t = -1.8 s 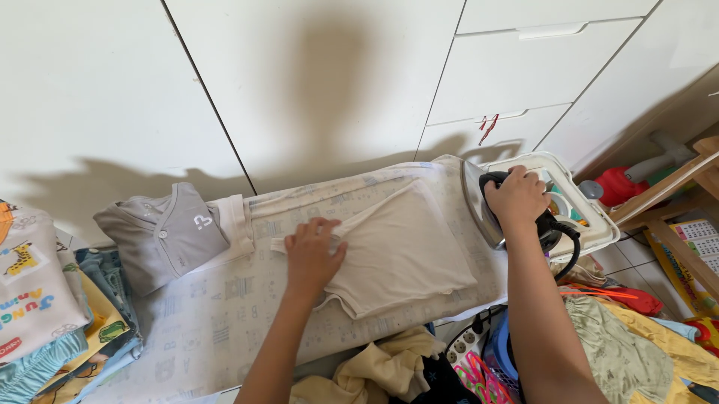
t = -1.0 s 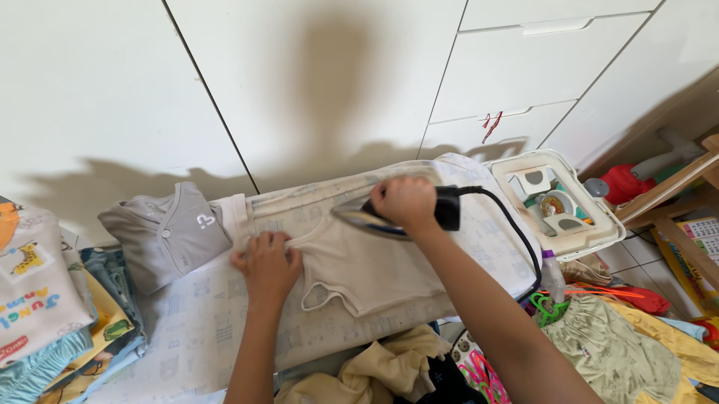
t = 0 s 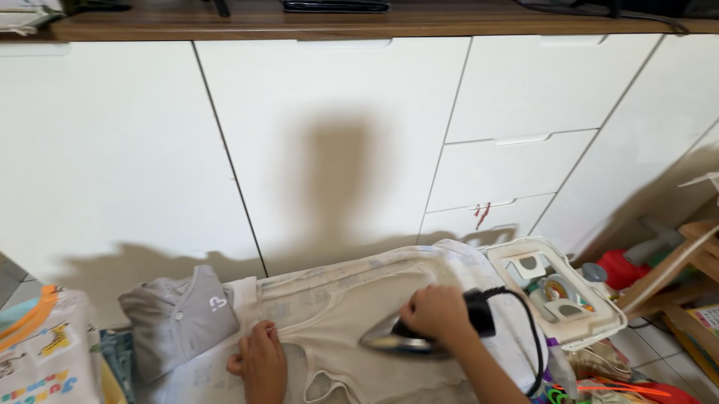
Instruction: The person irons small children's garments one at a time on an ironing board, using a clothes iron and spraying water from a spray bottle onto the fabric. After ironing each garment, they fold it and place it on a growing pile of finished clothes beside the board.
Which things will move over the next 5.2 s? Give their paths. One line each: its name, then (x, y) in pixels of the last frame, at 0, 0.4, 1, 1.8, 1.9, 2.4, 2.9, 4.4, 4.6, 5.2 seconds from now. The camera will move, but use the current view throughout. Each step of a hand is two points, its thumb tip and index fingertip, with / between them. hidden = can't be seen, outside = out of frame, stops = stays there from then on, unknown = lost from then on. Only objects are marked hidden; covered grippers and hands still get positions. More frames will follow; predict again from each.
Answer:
black clothes iron: (428, 329) (434, 326) (424, 323) (449, 326) (452, 351) (488, 290) (483, 288) stops
small cream tank top: (365, 348) (365, 348) (365, 348) (365, 348) (365, 348) (365, 348) (363, 355) (370, 350) (367, 349) (351, 369)
left hand: (275, 332)/(271, 327) (276, 333)/(272, 327) (275, 330)/(270, 326) (275, 331)/(270, 326) (275, 330)/(270, 325) (349, 374)/(340, 351) outside/(386, 400) (274, 343)/(294, 334) outside/(358, 378) (328, 383)/outside
right hand: (406, 307)/(418, 312) (416, 292)/(426, 300) (400, 289)/(413, 302) (427, 293)/(441, 301) (432, 319)/(443, 324) (467, 252)/(485, 247) (361, 296)/(360, 281) outside outside/(409, 400) (410, 367)/(406, 357)

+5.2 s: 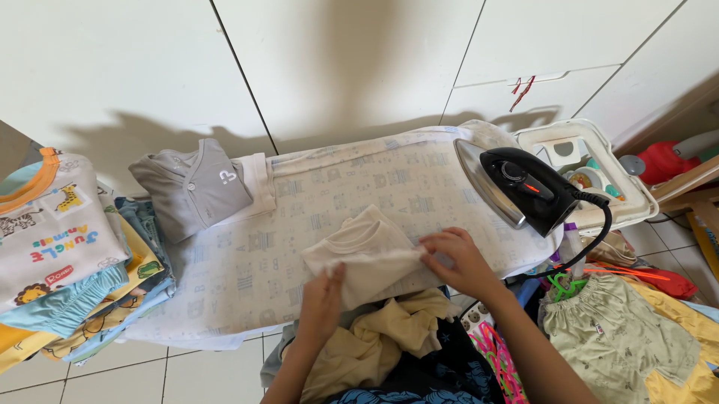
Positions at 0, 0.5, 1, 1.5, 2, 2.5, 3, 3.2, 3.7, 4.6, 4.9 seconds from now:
small cream tank top: (364, 256) (349, 251) (346, 250) (342, 240) (294, 143) (205, 181) (170, 195) stops
folded gray buttoned baby shirt: (191, 189) (191, 189) (191, 189) (159, 183) (60, 251) outside (222, 166) (221, 161) (210, 178) (225, 176) (225, 176)
pale yellow baby pants: (376, 339) (376, 339) (376, 339) (376, 339) (376, 339) (376, 339) (376, 339) (376, 339) (376, 339) (395, 307) (398, 206)
left hand: (341, 265)/(339, 285) (313, 258)/(306, 249) (294, 255)/(279, 217) (193, 187)/(170, 164) outside outside (255, 204)/(255, 170) (245, 206)/(252, 170) (241, 226)/(235, 188) (243, 336)/(232, 296) (269, 190)/(246, 158)
right hand: (423, 257)/(420, 248) (377, 216)/(384, 205) (338, 318)/(316, 261) (344, 239)/(336, 236) (333, 127)/(301, 122) (210, 236)/(184, 193) (363, 263)/(349, 225) (423, 245)/(418, 210) (460, 244)/(459, 225) (637, 278)/(631, 240) outside

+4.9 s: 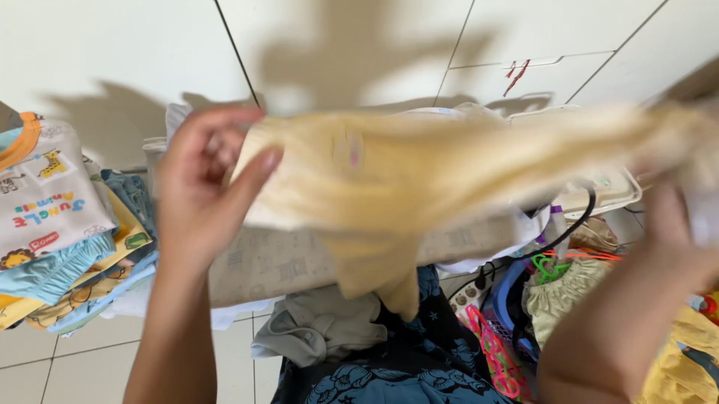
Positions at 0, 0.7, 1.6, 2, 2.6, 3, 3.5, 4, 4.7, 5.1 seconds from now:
black clothes iron: (510, 169) (541, 164) (598, 150) stops
pale yellow baby pants: (399, 180) (372, 202) (368, 204) (385, 217) (442, 112) (389, 195) (392, 201) (390, 192) stops
clear spray bottle with purple nozzle: (555, 230) (555, 230) (555, 230) (555, 230) (555, 230) (555, 230) (561, 241) (568, 269) (457, 289) (461, 249)
left hand: (273, 160)/(251, 125) (317, 205)/(296, 183) (306, 195)/(296, 188) (307, 204)/(309, 201) (321, 110)/(324, 61) (322, 218)/(322, 185) (317, 202)/(311, 186) (318, 204)/(311, 179) (298, 199)/(302, 177) (297, 197)/(292, 179)
right hand: (711, 119)/outside (551, 158)/(563, 136) (429, 304)/(432, 276) (510, 267)/(508, 248) (611, 116)/(638, 106) (531, 198)/(549, 180) (531, 241)/(563, 251) (560, 253)/(588, 250) (431, 257)/(429, 253) (445, 199)/(441, 191)

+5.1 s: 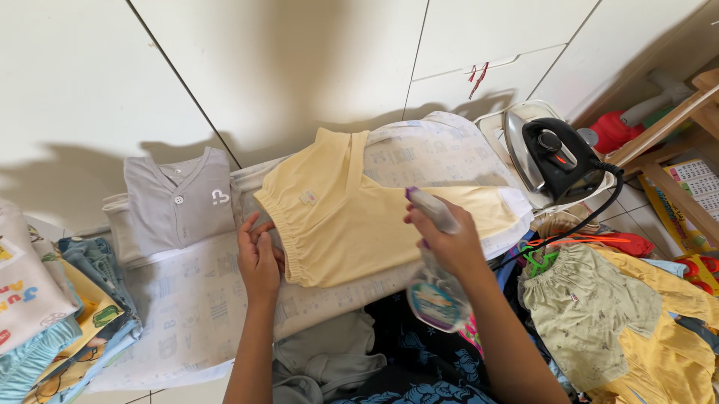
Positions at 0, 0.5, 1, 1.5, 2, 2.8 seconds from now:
black clothes iron: (552, 157) (552, 157) (552, 157) (524, 155) (393, 240) (379, 216)
clear spray bottle with purple nozzle: (438, 269) (549, 243) (532, 234) stops
left hand: (265, 234)/(258, 215) (288, 235)/(258, 212) (284, 236)/(272, 217) (287, 252)/(278, 217) stops
right hand: (416, 216)/(412, 206) (556, 218)/(571, 224) (559, 197)/(570, 192) (523, 116)/(545, 125) (358, 234)/(387, 230) (343, 191)/(367, 199)

